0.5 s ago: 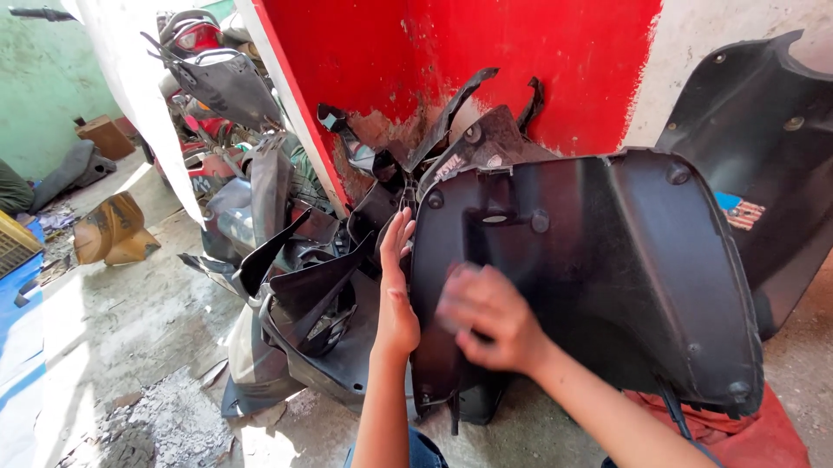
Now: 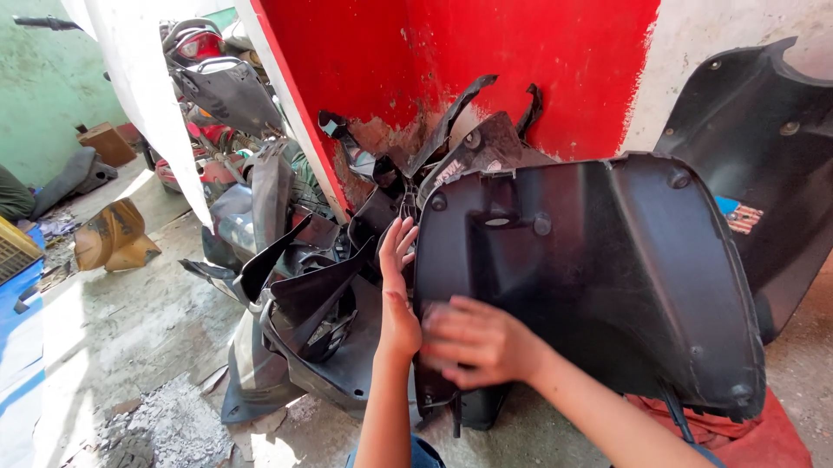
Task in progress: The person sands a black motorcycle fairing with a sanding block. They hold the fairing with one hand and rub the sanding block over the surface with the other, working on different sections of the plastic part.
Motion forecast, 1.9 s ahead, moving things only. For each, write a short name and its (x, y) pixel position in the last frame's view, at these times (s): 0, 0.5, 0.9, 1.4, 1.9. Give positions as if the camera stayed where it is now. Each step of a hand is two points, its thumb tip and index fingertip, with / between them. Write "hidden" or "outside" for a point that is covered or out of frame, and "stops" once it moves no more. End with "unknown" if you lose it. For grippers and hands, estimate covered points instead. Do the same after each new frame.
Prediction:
small grey sanding block: (437, 333) (460, 282) (458, 287) (444, 385) (439, 346)
left hand: (388, 290)/(399, 219) (395, 287)/(408, 221) (399, 287)/(410, 221) (412, 285)/(410, 221) (394, 293)/(410, 221)
right hand: (447, 362)/(431, 345) (455, 329)/(442, 304) (457, 336)/(443, 310) (464, 399)/(442, 384) (452, 377)/(432, 362)

